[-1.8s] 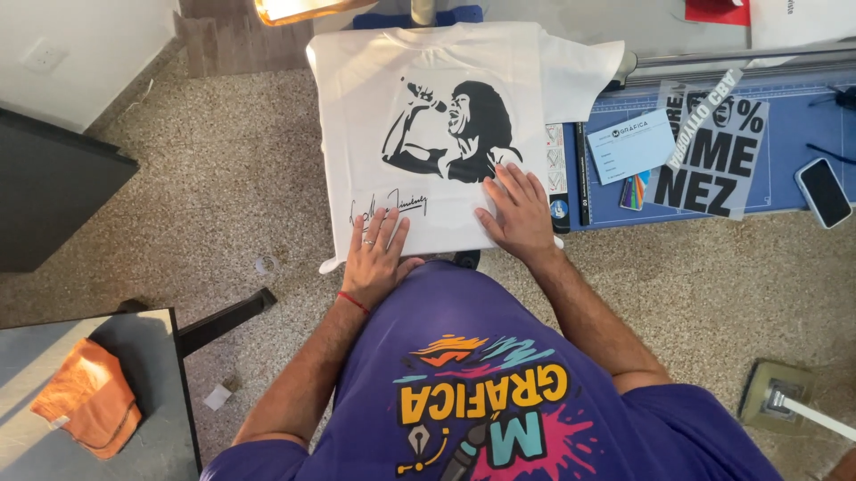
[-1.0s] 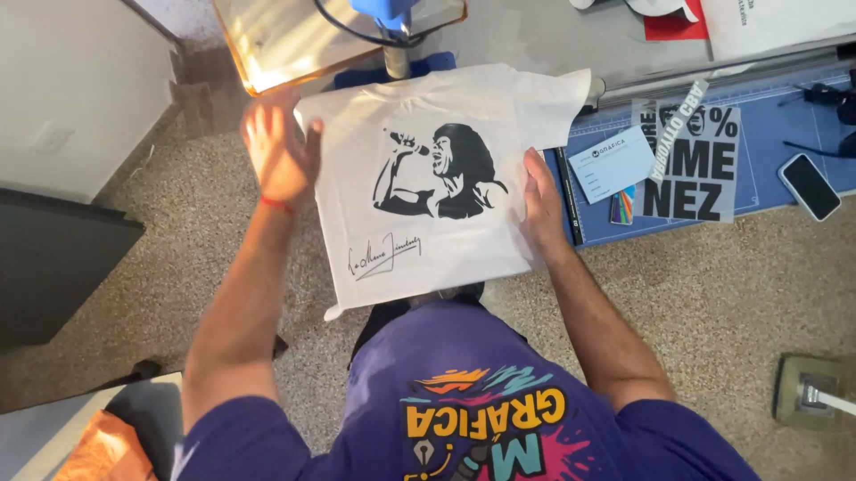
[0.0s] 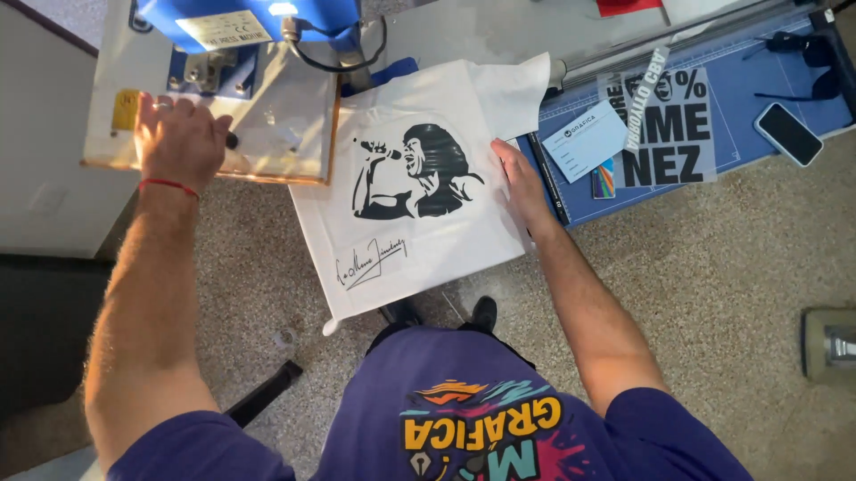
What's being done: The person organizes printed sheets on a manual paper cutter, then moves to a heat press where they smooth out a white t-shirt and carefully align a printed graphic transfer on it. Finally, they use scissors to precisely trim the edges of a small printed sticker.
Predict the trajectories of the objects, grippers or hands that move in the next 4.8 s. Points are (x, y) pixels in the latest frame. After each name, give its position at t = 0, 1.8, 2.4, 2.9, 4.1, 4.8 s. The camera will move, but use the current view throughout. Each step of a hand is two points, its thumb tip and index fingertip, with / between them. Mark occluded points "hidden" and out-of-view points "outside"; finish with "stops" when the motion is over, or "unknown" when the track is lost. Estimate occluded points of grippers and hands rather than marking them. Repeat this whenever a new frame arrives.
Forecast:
blue and white heat press swing head with black lever: (214, 73) (373, 204) (346, 221) (393, 284) (387, 179) (425, 179)
left hand: (229, 111)/(204, 120) (328, 220)/(321, 219) (334, 218)/(328, 213) (375, 167)/(388, 179) (397, 166)/(389, 172) (376, 174)/(370, 183)

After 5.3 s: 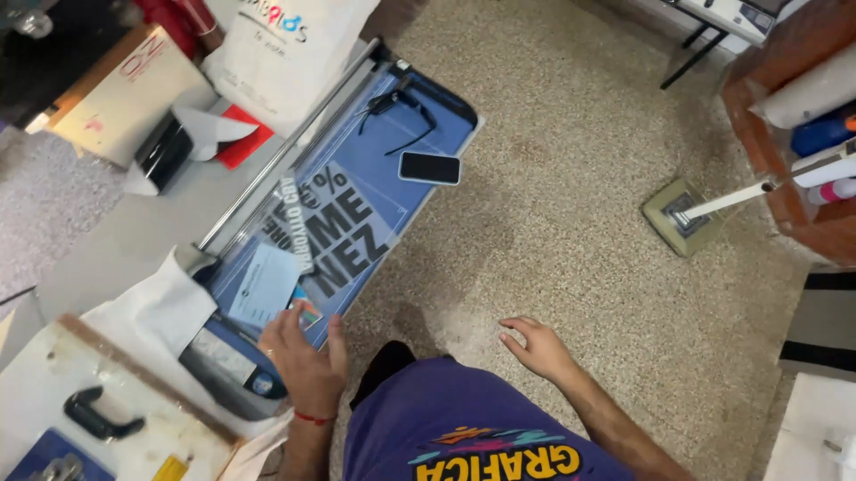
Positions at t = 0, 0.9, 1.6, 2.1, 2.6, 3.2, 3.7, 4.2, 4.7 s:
left hand: (332, 318)/(297, 304) (529, 46)/(521, 34) outside outside outside outside outside outside outside

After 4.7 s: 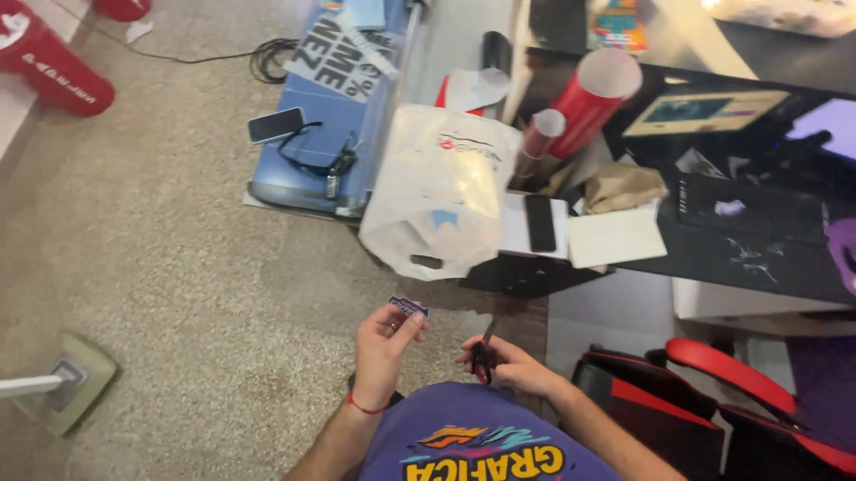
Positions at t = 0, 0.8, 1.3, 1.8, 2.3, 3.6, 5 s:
small purple sticker with white lettering: (409, 307) outside outside outside outside outside outside
scissors with black and red handles: (483, 351) (36, 167) outside outside outside outside outside
left hand: (420, 314)/(420, 314) (7, 150)/(13, 157) outside outside outside outside outside
right hand: (494, 374)/(465, 347) (65, 214)/(68, 191) outside/(17, 35) outside outside outside outside

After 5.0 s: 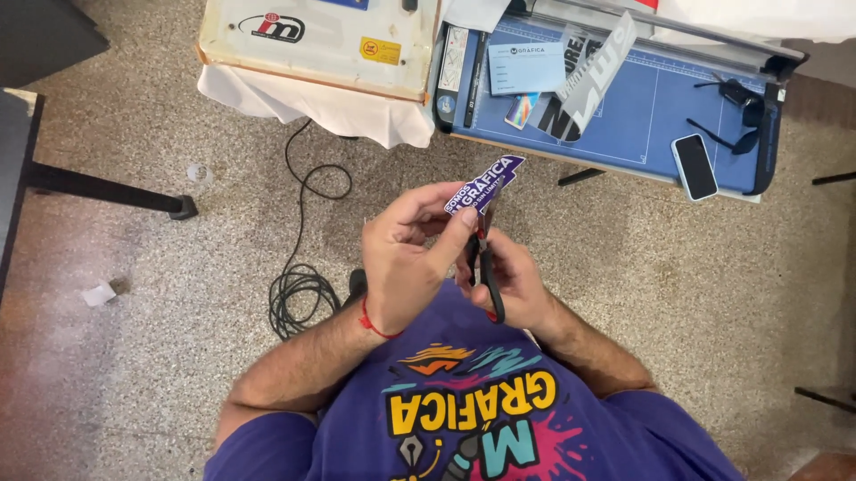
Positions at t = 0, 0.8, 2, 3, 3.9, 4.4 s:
small purple sticker with white lettering: (484, 187) (501, 200) (495, 201) (497, 206) (499, 210) (483, 215)
left hand: (469, 211)/(459, 179) (471, 214)/(459, 187) (466, 215)/(454, 187) (468, 220)/(454, 195) (475, 230)/(467, 205) (479, 236)/(472, 228)
right hand: (470, 298)/(458, 256) (473, 308)/(454, 249) (470, 309)/(454, 251) (471, 309)/(458, 256) (485, 321)/(459, 260) (484, 318)/(460, 254)

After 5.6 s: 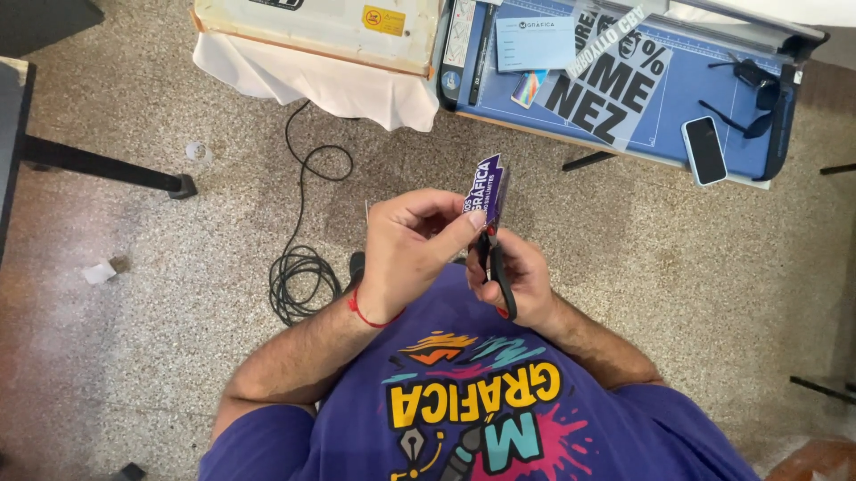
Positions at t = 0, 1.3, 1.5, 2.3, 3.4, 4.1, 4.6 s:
small purple sticker with white lettering: (483, 191) (484, 200) (482, 201) (487, 209) (488, 221) (469, 204) (469, 207)
left hand: (482, 215)/(475, 211) (482, 193)/(478, 203) (480, 192)/(477, 202) (486, 203)/(482, 210) (489, 217)/(486, 221) (473, 199)/(474, 199) (477, 202)/(475, 198)

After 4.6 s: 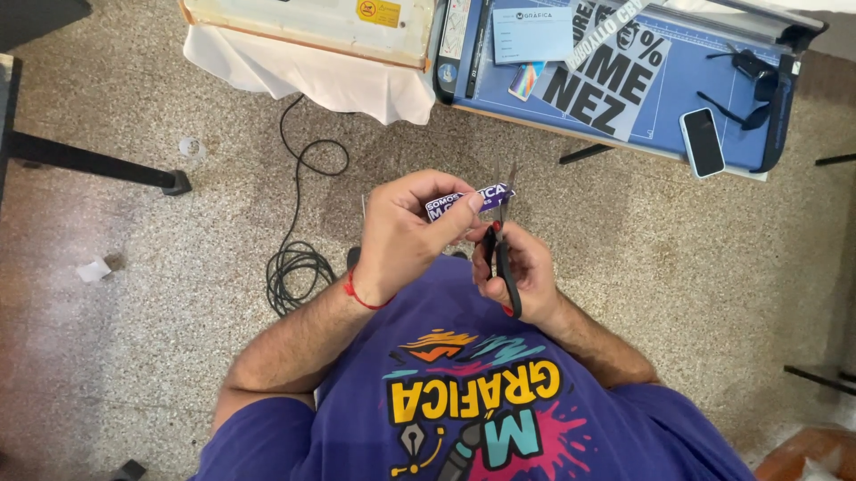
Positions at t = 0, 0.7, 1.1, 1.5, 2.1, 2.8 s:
small purple sticker with white lettering: (469, 202) (478, 202) (473, 200) (468, 200) (465, 205) (481, 229)

